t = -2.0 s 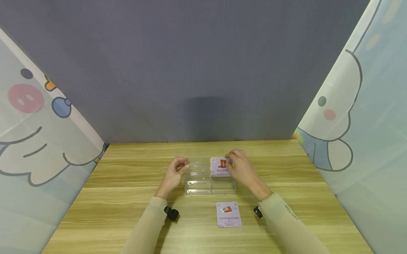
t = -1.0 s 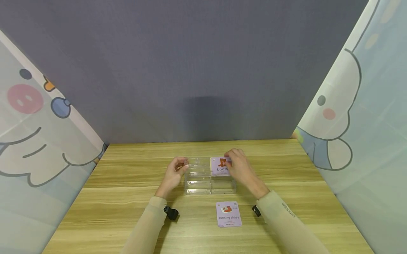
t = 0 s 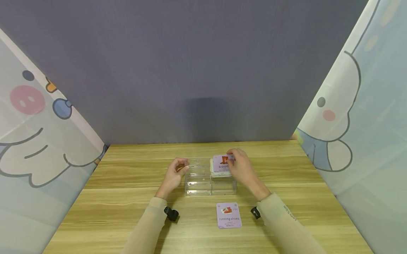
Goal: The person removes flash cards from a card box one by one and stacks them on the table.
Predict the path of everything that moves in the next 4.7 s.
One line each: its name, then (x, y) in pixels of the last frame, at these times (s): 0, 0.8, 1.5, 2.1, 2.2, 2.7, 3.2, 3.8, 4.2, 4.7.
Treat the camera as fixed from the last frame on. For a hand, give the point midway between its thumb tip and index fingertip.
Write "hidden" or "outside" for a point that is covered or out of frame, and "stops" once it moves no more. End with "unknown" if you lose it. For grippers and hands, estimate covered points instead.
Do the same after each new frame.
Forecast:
purple boots flash card: (224, 164) (225, 162) (226, 165) (225, 169) (225, 169) (226, 172) (227, 177) (228, 183) (228, 186) (230, 193)
right hand: (228, 160) (228, 158) (230, 161) (229, 164) (228, 164) (230, 167) (232, 172) (233, 179) (233, 181) (233, 189)

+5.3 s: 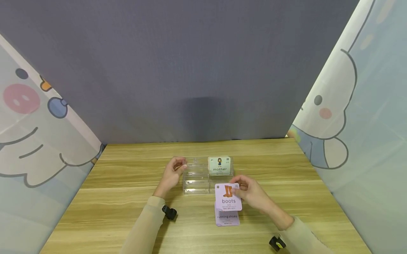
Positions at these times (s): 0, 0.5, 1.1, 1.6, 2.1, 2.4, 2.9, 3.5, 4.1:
purple boots flash card: (228, 197) (228, 200) (228, 207) (227, 209) stops
right hand: (231, 192) (230, 196) (229, 202) (228, 205) (228, 207) stops

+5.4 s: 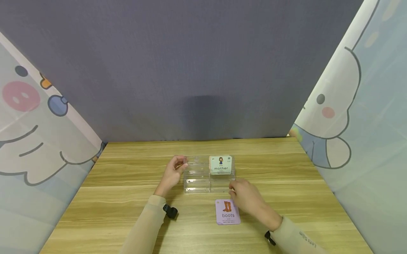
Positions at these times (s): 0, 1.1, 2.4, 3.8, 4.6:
right hand: (231, 196) (231, 176) (228, 163) (225, 161) (225, 161)

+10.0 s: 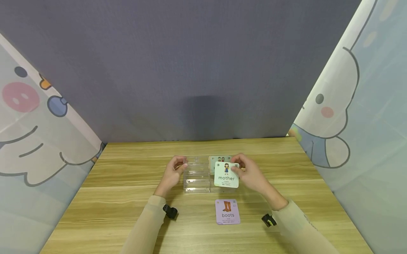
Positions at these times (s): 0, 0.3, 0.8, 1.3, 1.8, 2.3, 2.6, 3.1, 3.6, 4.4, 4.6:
pale green mother flash card: (226, 174) (227, 176) (228, 179) (229, 182) (228, 187) (227, 192) (227, 194) (227, 199) (227, 202) (228, 209) (227, 210)
right hand: (231, 169) (232, 171) (233, 173) (233, 176) (233, 181) (231, 187) (231, 189) (231, 193) (230, 196) (230, 203) (229, 204)

